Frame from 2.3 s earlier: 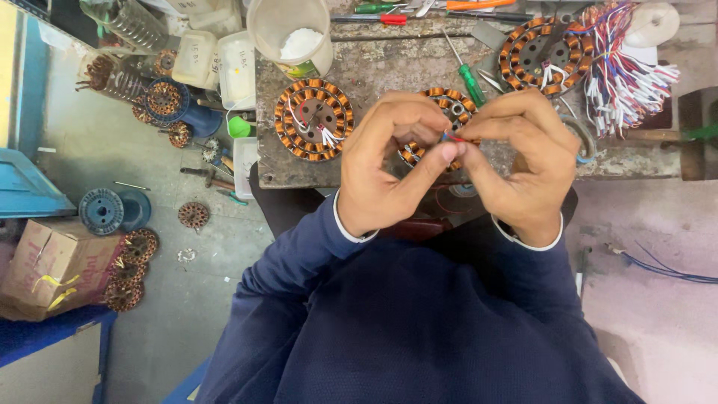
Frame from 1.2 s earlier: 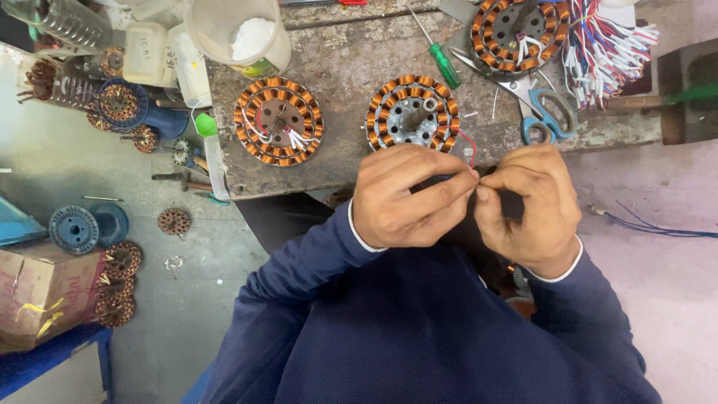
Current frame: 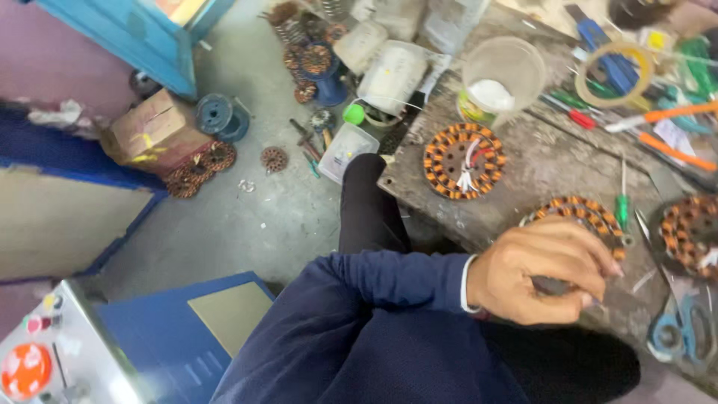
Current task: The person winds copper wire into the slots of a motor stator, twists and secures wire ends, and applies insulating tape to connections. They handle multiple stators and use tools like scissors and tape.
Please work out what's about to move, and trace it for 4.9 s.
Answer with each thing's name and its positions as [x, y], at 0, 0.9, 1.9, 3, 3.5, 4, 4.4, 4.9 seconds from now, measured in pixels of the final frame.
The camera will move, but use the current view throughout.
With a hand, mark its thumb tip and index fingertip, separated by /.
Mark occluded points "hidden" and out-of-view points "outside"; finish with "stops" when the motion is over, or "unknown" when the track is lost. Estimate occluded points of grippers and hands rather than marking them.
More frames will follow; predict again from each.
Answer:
red and blue lead wires: hidden [546, 269] [604, 266] [599, 273] [594, 286] [609, 286] [629, 318] [615, 261]
left hand: [585, 299]/[594, 295] [523, 279]/[528, 275] [600, 271]/[614, 264] [563, 300]/[621, 304] [569, 304]/[619, 302] [585, 302]/[621, 303] [606, 317]/[631, 301] [573, 273]/[589, 253]
right hand: [555, 190]/[578, 184] [548, 115]/[560, 109] [696, 292]/outside [600, 320]/[620, 317] [589, 323]/[612, 333] [600, 305]/[624, 315] [628, 315]/[658, 325] [671, 270]/[683, 270]

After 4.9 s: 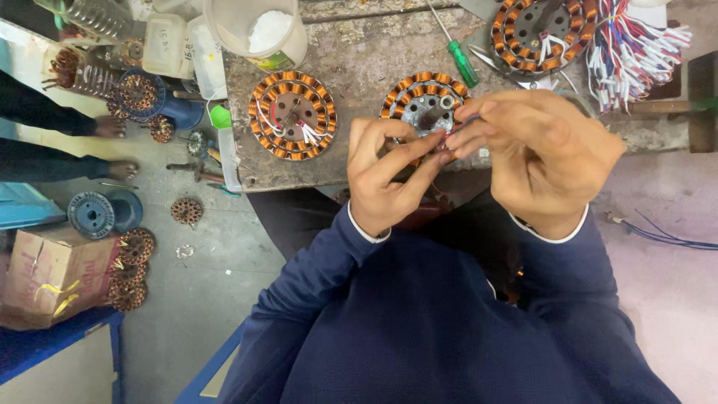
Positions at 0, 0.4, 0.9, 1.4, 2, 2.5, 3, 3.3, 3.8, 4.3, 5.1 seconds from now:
red and blue lead wires: [455, 129] [456, 134] [457, 131] [455, 121] [454, 128] [443, 138] [436, 151] [440, 136] [466, 120] [461, 160] [470, 125]
left hand: [445, 157]/[438, 132] [432, 154]/[433, 133] [423, 153]/[429, 125] [428, 150]/[428, 126] [447, 156]/[438, 133] [450, 164]/[436, 137] [445, 160]/[439, 139] [443, 156]/[436, 135] [440, 162]/[436, 135] [432, 155]/[440, 136] [427, 157]/[429, 138]
right hand: [494, 110]/[495, 106] [477, 114]/[500, 111] [500, 110]/[499, 108] [484, 106]/[497, 102] [471, 109]/[489, 99] [478, 105]/[494, 101] [437, 158]/[439, 151] [447, 142]/[446, 138] [528, 156]/[506, 137] [458, 192]/[452, 184] [487, 156]/[492, 147]

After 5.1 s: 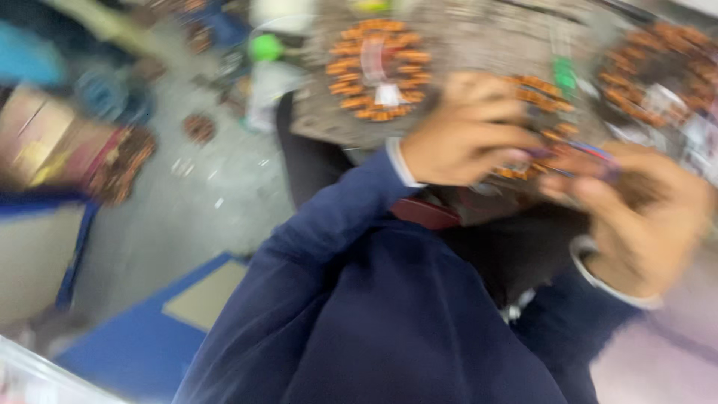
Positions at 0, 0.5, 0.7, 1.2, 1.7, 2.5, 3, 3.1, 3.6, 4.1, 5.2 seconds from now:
red and blue lead wires: [586, 150] [582, 145] [575, 143] [598, 143] [604, 145] [605, 148] [580, 140] [579, 140] [587, 148] stops
left hand: [523, 164]/[536, 147] [504, 158]/[514, 147] [523, 169]/[531, 159] [547, 160]/[562, 144] [550, 158]/[565, 144] [549, 157]/[564, 145] [542, 158]/[552, 148] [542, 160]/[552, 147] [548, 162]/[561, 148] stops
right hand: [583, 188]/[594, 181] [621, 186]/[622, 173] [592, 178]/[601, 167] [583, 155]/[621, 130] [591, 168]/[649, 130] [600, 193]/[627, 159] [582, 147]/[621, 118] [580, 150]/[614, 126] [576, 157]/[593, 142] [574, 159]/[602, 137] [572, 157]/[619, 125]

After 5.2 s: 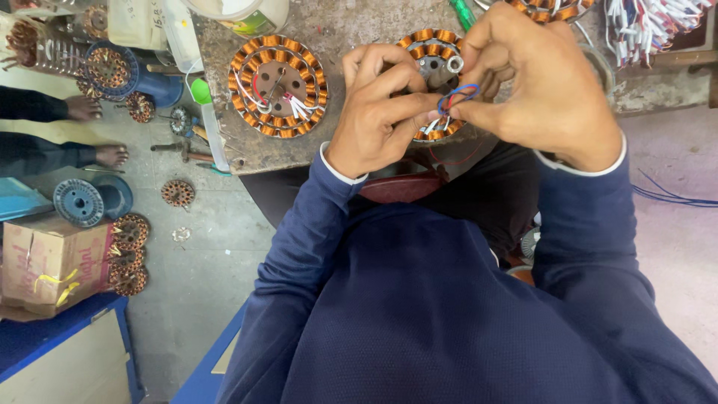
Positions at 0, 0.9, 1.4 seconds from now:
red and blue lead wires: [459, 95] [445, 91] [452, 88]
right hand: [452, 106]/[472, 59] [443, 92]/[466, 74] [447, 121]/[453, 107]

